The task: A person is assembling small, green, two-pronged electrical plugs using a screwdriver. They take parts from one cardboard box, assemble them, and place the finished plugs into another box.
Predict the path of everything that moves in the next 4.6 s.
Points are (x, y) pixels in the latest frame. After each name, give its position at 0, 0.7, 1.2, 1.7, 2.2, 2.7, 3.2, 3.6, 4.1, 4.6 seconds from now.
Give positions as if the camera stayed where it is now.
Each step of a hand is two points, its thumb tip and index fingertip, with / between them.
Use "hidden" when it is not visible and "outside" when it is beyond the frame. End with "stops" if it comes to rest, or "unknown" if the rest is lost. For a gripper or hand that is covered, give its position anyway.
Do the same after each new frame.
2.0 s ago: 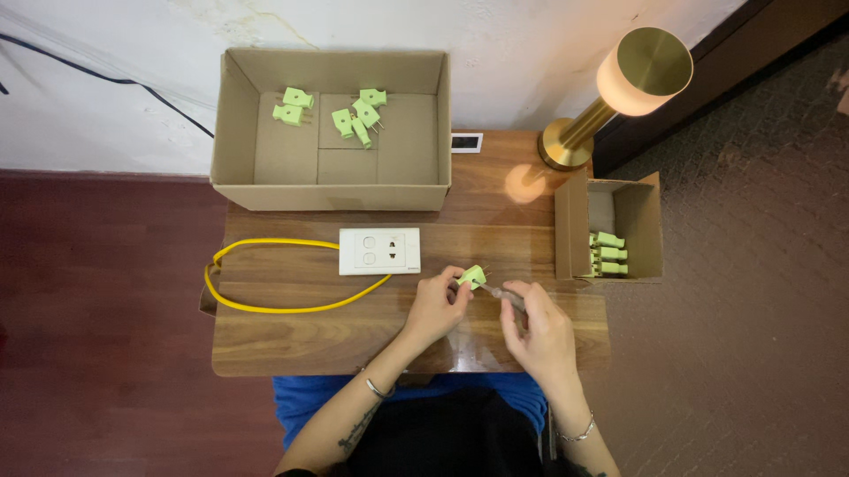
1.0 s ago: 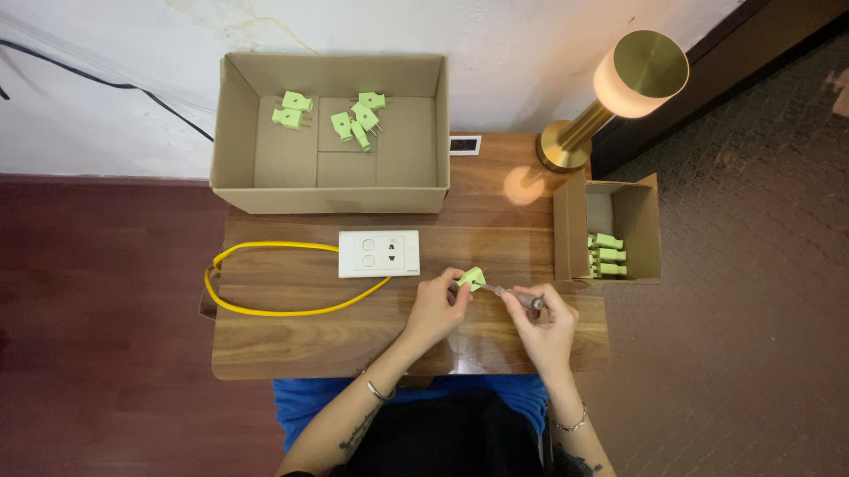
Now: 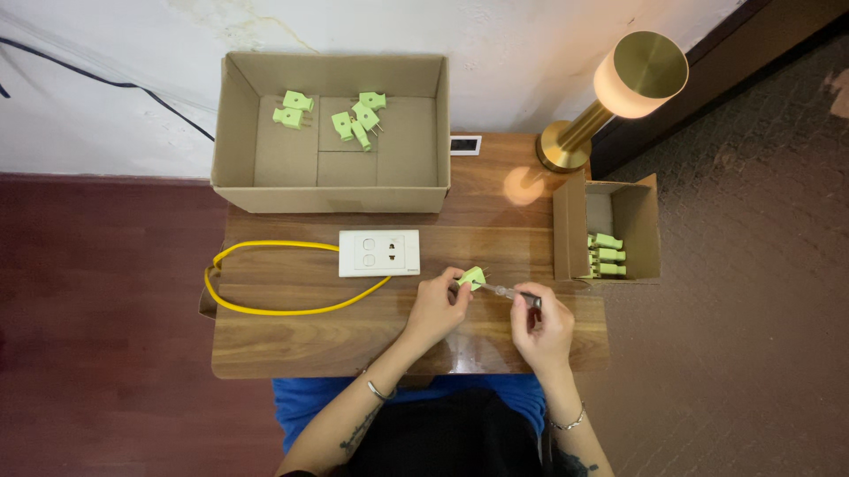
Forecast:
right hand: (520, 297)/(517, 291) (516, 291)/(521, 288) (515, 313)/(512, 308) (523, 305)/(519, 299) (524, 300)/(520, 287) (499, 305)/(491, 292) (499, 304)/(501, 291) (503, 308)/(507, 298) (499, 309)/(504, 304) (504, 308)/(509, 305)

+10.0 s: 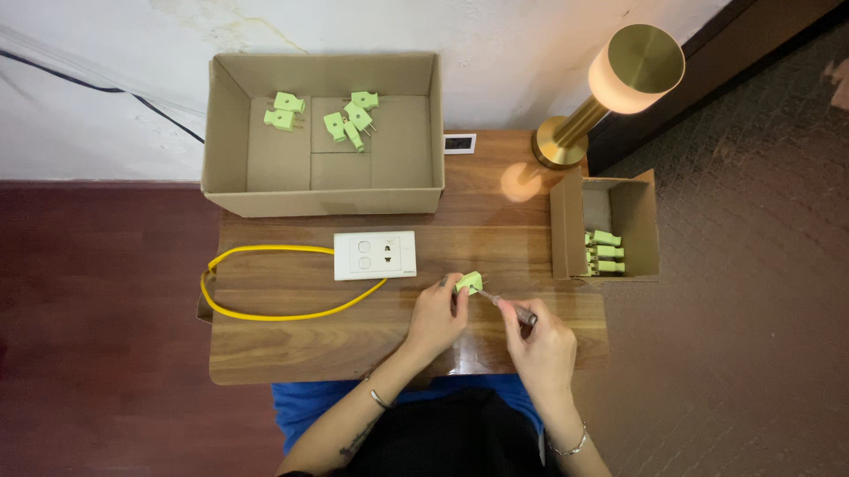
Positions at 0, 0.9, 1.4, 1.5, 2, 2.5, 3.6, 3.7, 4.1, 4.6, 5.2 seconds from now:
green two-pronged plug: (470, 282) (469, 282) (470, 281) (470, 281) (470, 285) (472, 283) (609, 220) (599, 214) hidden hidden hidden
clear-handled screwdriver: (505, 306) (505, 306) (504, 306) (505, 308) (542, 282) (532, 280) stops
left hand: (464, 291)/(464, 282) (465, 290)/(465, 282) (466, 290)/(466, 283) (467, 290)/(466, 284) (469, 295)/(463, 286) (469, 294)/(465, 284) (473, 302)/(479, 288) (473, 302)/(479, 288) (472, 302)/(480, 291) stops
right hand: (502, 306)/(512, 310) (498, 308)/(506, 307) (499, 308)/(505, 310) (502, 310)/(505, 309) (538, 293)/(551, 293) (526, 297)/(539, 293) (614, 235)/(615, 221) (604, 224)/(602, 215) (600, 226)/(595, 216) (597, 240)/(588, 223) (585, 246)/(588, 236)

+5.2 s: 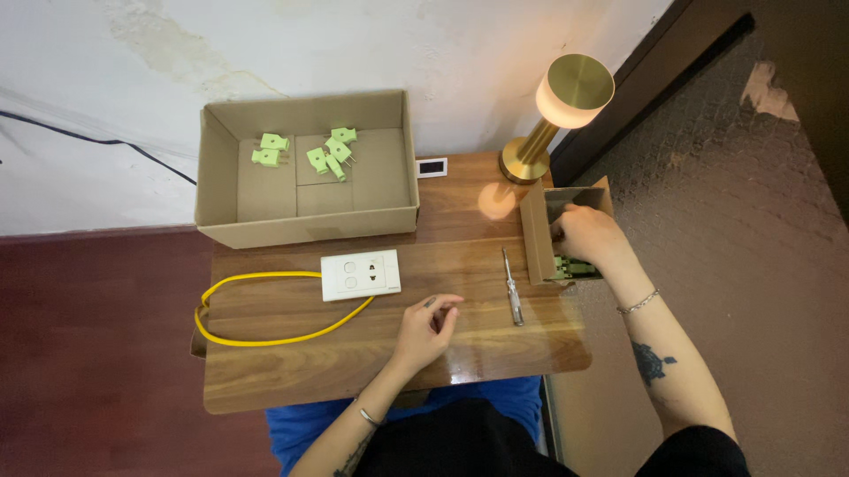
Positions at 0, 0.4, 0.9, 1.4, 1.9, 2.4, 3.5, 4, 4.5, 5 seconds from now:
left hand: (454, 312)/(462, 303) (453, 313)/(461, 304) (452, 312)/(461, 303) (452, 312)/(461, 305) (452, 313)/(462, 306) (452, 312)/(461, 308) (452, 313)/(461, 309) (455, 313)/(462, 309) (393, 235)/(400, 225) (343, 180)/(326, 161)
right hand: (556, 249)/(558, 241) (570, 244)/(558, 240) (568, 242)/(557, 237) (569, 235)/(556, 228) (571, 239)/(562, 231) (557, 232)/(558, 228) (562, 227)/(563, 226) (541, 259)/(530, 243) (452, 302)/(448, 296) (454, 301)/(449, 296)

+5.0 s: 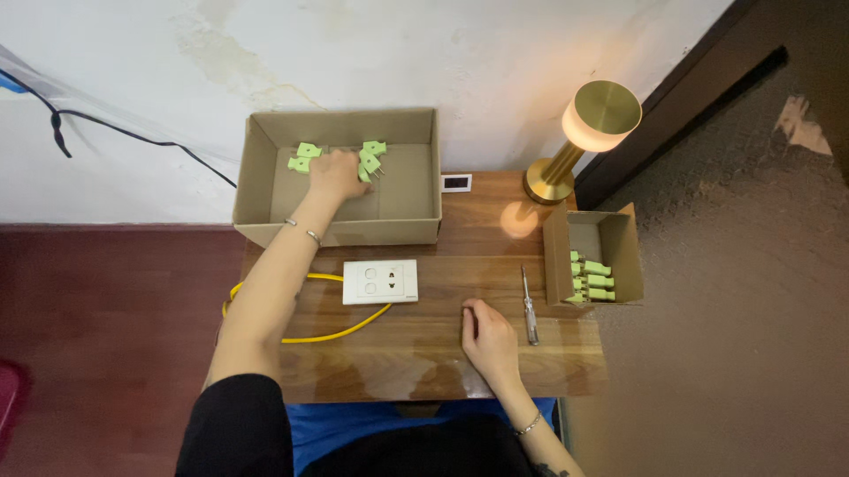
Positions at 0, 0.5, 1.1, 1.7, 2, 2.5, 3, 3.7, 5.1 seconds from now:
clear-handled screwdriver: (528, 306) (528, 306) (528, 306) (528, 306) (528, 306) (528, 306) (528, 306) (530, 307) (496, 336)
green two-pronged plug: (362, 172) (411, 186) (465, 300) (458, 297) (459, 298) (457, 301) stops
left hand: (370, 187)/(355, 169) (416, 206)/(400, 178) (465, 313)/(463, 283) (454, 313)/(456, 286) (445, 308)/(457, 286) (461, 315)/(457, 291) (462, 318)/(458, 299) (463, 318)/(458, 300) (463, 318)/(459, 288)
right hand: (469, 313)/(464, 308) (468, 312)/(464, 306) (472, 307)/(472, 286) (472, 308)/(469, 292) (470, 308)/(472, 288) (471, 306)/(472, 294) (480, 306)/(476, 296) (511, 324)/(543, 315) (499, 346)/(500, 342)

